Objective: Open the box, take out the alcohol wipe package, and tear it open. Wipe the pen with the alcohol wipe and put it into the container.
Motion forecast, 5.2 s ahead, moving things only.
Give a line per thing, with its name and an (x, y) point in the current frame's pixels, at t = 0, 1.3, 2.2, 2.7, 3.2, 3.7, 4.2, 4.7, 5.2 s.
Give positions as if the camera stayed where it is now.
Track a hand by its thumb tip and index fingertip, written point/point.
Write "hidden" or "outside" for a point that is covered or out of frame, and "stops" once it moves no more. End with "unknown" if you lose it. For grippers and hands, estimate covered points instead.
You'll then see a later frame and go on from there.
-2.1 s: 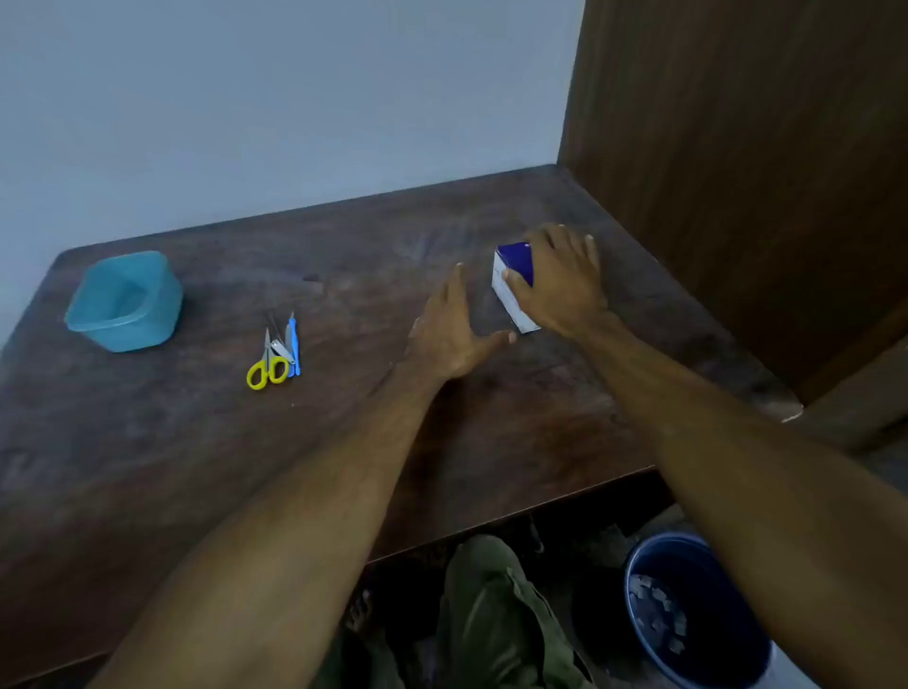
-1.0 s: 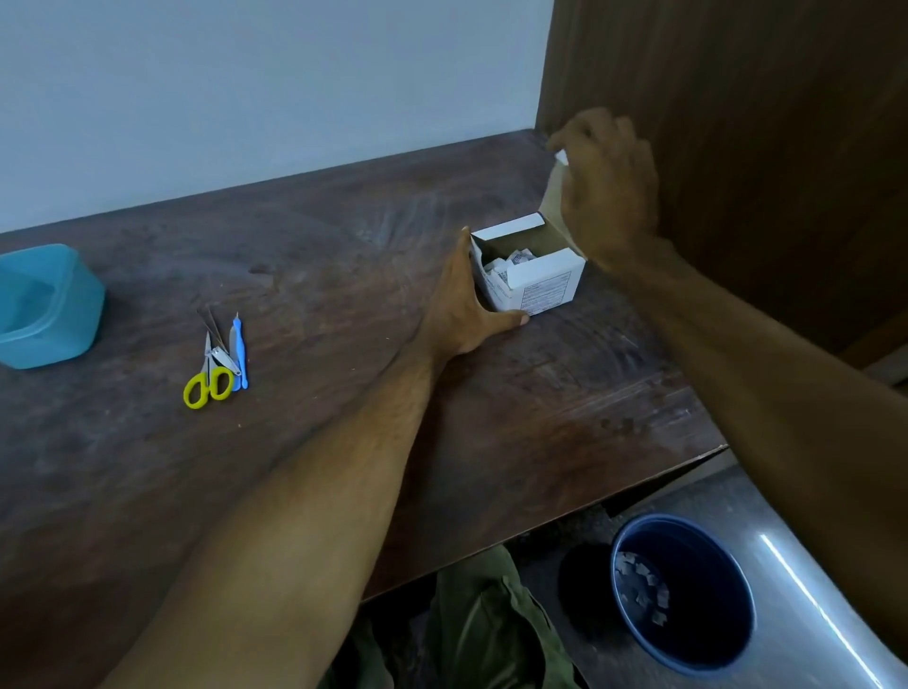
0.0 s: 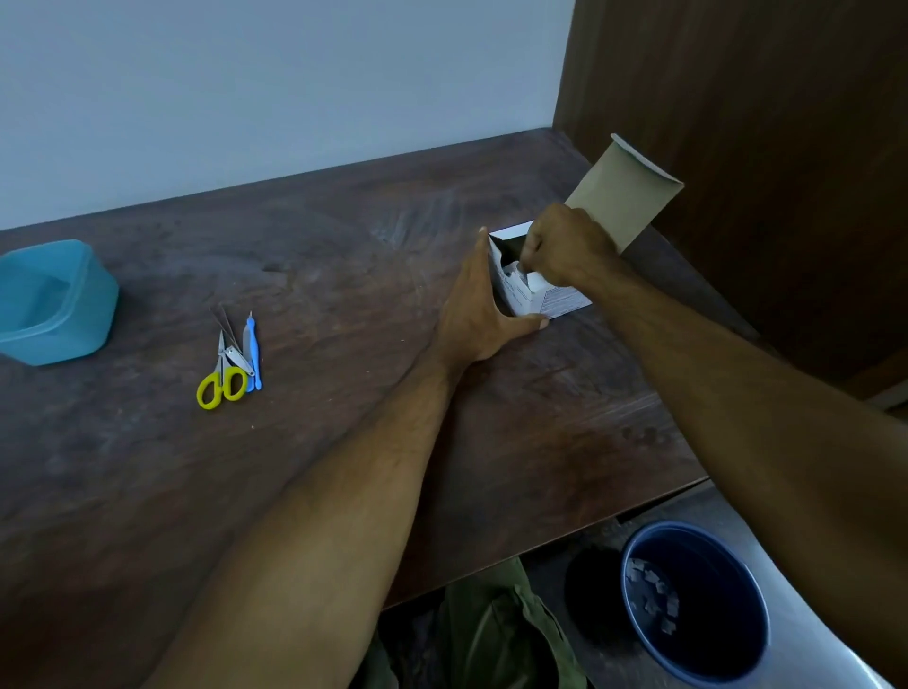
white printed wipe packet: hidden (342, 359) (291, 398) (279, 426) (274, 431) (251, 426) (248, 432) (159, 442) (71, 460)
left hand: (542, 323)/(477, 240) (332, 377)/(342, 382) (300, 414)/(274, 400) (301, 442)/(273, 395) (295, 454)/(263, 396) (226, 432)/(229, 415) (221, 439)/(219, 425) (122, 452)/(121, 441) (32, 466)/(27, 461)
right hand: (526, 259)/(530, 258) (364, 360)/(358, 359) (304, 393)/(294, 413) (285, 421)/(283, 415) (293, 427)/(273, 432) (269, 424)/(258, 428) (257, 433)/(263, 435) (266, 418)/(269, 419) (255, 423)/(259, 422)

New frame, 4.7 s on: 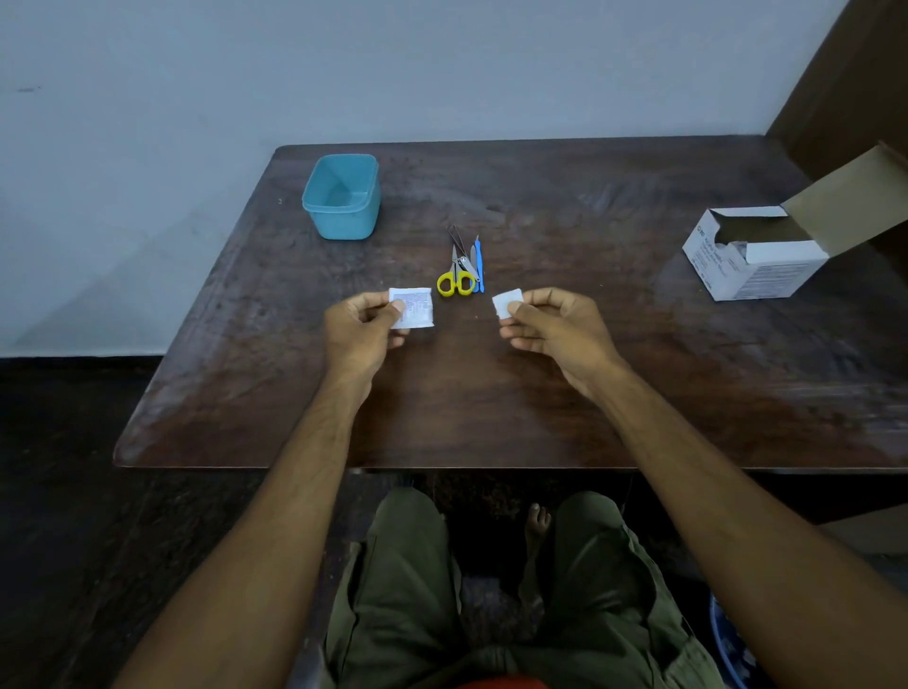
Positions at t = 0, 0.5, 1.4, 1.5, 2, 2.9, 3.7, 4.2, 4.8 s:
white printed wipe packet: (411, 308) (341, 308) (334, 312) stops
small white alcohol wipe: (508, 303) (492, 308) (510, 304) (513, 302) (516, 299) (528, 289) (487, 290) (487, 282) (486, 272)
blue pen: (480, 264) (480, 264) (480, 264) (480, 264) (481, 275) (483, 295) (487, 306) (487, 303) (483, 297)
left hand: (399, 303)/(395, 297) (329, 301)/(321, 299) (474, 267)/(472, 265) (479, 257)/(472, 258) (478, 253)/(461, 255) (485, 286)/(487, 293) (490, 307)/(490, 308) (489, 308)/(489, 306) (486, 308)/(484, 302)
right hand: (511, 303)/(513, 304) (495, 308)/(497, 309) (511, 302)/(513, 304) (514, 302)/(516, 303) (518, 300)/(519, 300) (529, 292)/(531, 291) (508, 299)/(490, 285) (509, 291)/(490, 276) (507, 280)/(487, 266)

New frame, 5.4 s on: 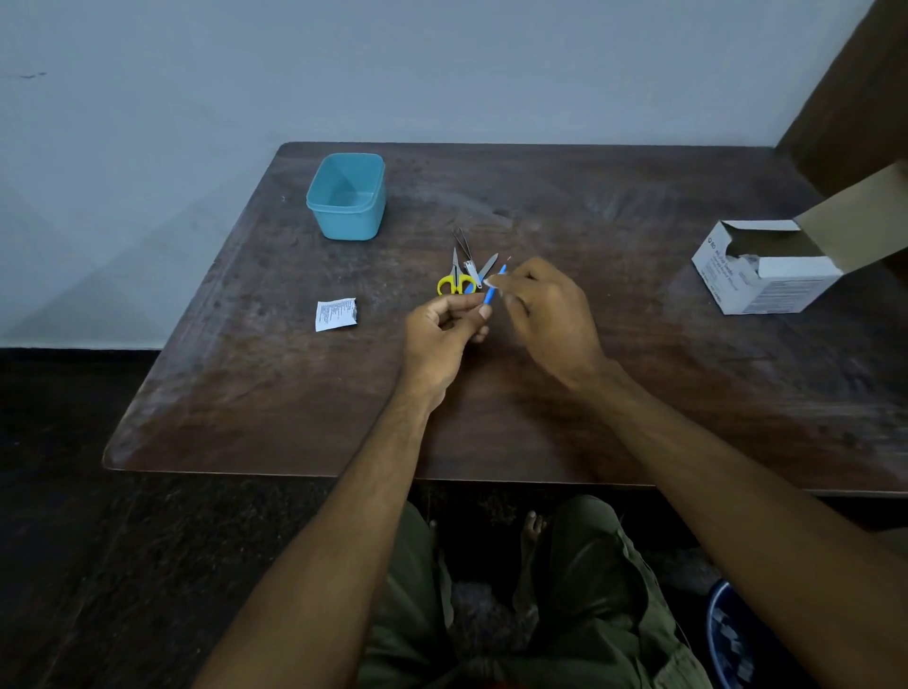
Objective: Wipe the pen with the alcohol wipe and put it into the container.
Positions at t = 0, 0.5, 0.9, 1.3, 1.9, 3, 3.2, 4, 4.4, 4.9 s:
small white alcohol wipe: (490, 281) (501, 268) (491, 282) (488, 285) (489, 297) (491, 288) (497, 287) (505, 279) (522, 267) (524, 262)
blue pen: (491, 296) (491, 296) (491, 296) (494, 291) (501, 283) (501, 290) (504, 291) (505, 292) stops
left hand: (485, 313)/(485, 302) (488, 316)/(485, 303) (486, 312)/(484, 302) (489, 310)/(488, 293) (492, 313)/(496, 309) stops
right hand: (511, 289)/(491, 275) (523, 279)/(505, 262) (512, 288)/(491, 274) (502, 289)/(486, 279) (507, 309)/(488, 291) (514, 294)/(492, 283) (517, 289)/(496, 281) (527, 289)/(506, 273) (546, 278)/(525, 256) (548, 274)/(530, 256)

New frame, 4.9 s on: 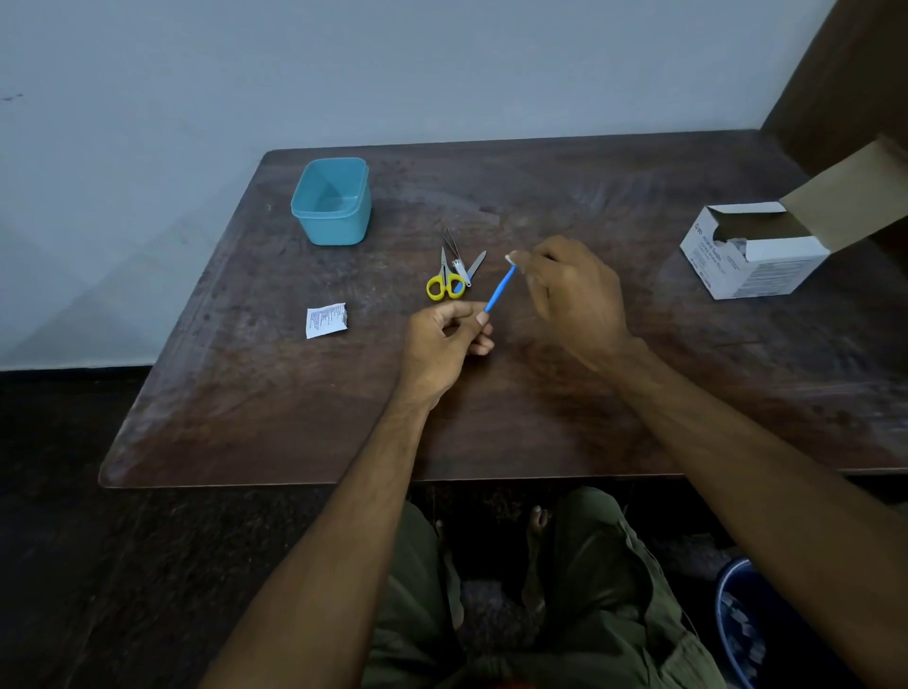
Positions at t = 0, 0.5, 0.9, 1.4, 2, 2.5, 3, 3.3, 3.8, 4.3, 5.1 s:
small white alcohol wipe: (511, 259) (514, 266) (484, 301) (486, 300) (503, 289) (490, 321) (486, 351) (486, 327) (499, 305) (493, 323) (488, 340)
blue pen: (499, 288) (500, 293) (499, 292) (499, 290) (506, 304) (494, 315) (479, 315) (488, 323) stops
left hand: (480, 316)/(487, 310) (478, 316)/(485, 308) (478, 311)/(489, 312) (476, 312)/(489, 311) (466, 276)/(478, 294) (489, 271)/(493, 286) (472, 288)/(478, 298) (476, 289)/(485, 300) (476, 286)/(486, 292) (478, 289)/(486, 298) (487, 292)/(489, 307)
right hand: (534, 269)/(516, 252) (535, 279)/(518, 259) (499, 313)/(487, 298) (502, 310)/(488, 299) (513, 293)/(504, 285) (505, 321)/(487, 315) (493, 351)/(481, 346) (492, 327)/(481, 318) (504, 308)/(496, 300) (503, 326)/(495, 320) (497, 341)/(482, 331)

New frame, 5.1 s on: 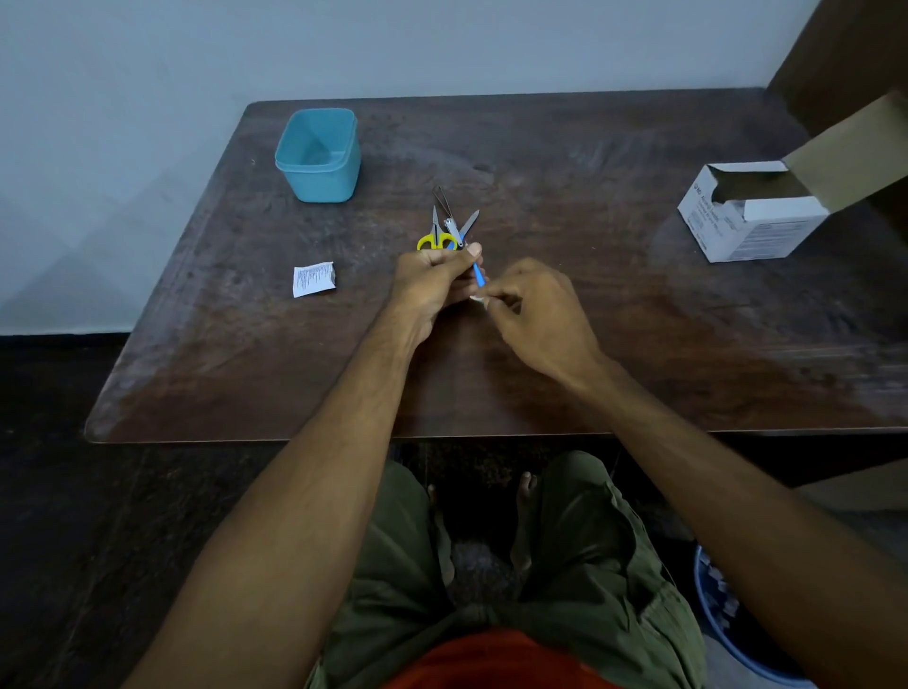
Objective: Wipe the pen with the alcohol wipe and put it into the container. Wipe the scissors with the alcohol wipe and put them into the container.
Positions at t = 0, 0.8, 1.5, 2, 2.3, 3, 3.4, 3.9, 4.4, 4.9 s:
small white alcohol wipe: (478, 298) (481, 303) (489, 275) (479, 233) (477, 238) (447, 197) (437, 198) (433, 211) (439, 208) (474, 210)
blue pen: (481, 281) (479, 279) (472, 269) (472, 273) (471, 269) (445, 228) (306, 120) (314, 137) (330, 160) (330, 156)
left hand: (479, 250)/(481, 266) (476, 249)/(477, 264) (468, 256)/(474, 257) (478, 265)/(478, 264) (471, 269)/(477, 257) (436, 262)/(442, 268) (295, 140)/(292, 152) (297, 144)/(281, 130) (320, 145)/(288, 134) (441, 240)/(438, 239)
right hand: (488, 300)/(472, 289) (491, 302)/(478, 295) (489, 269)/(482, 266) (494, 238)/(480, 230) (490, 242)/(476, 236) (444, 193)/(443, 198) (436, 197)/(434, 196) (433, 205)/(431, 203) (441, 205)/(437, 201) (475, 209)/(471, 204)

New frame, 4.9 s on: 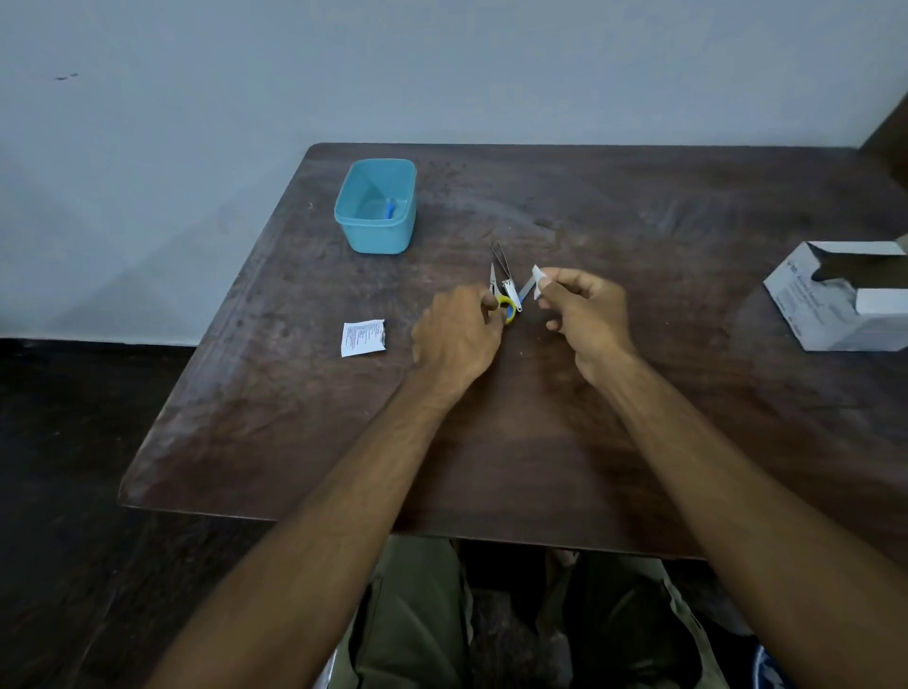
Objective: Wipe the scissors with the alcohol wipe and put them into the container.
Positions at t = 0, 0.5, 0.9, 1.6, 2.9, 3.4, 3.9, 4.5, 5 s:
small white alcohol wipe: (539, 278) (549, 295) (549, 295) (513, 313) (524, 299) (519, 305) (510, 328) (529, 301) (512, 304)
yellow-handled scissors: (497, 300) (493, 296) (477, 284) (491, 333) (507, 344) (506, 346) (510, 349) (514, 351) (492, 338)
left hand: (500, 307)/(496, 304) (517, 311)/(475, 292) (478, 281)/(457, 294) (487, 334)/(505, 342) (500, 345)/(518, 351) (499, 347)/(518, 353) (505, 348)/(520, 352) (507, 347)/(525, 354) (477, 339)/(492, 329)
right hand: (539, 276)/(536, 273) (551, 294)/(546, 287) (551, 297)/(545, 286) (527, 318)/(511, 306) (542, 300)/(523, 289) (537, 306)/(519, 295) (514, 338)/(514, 325) (543, 320)/(532, 302) (527, 309)/(512, 296)

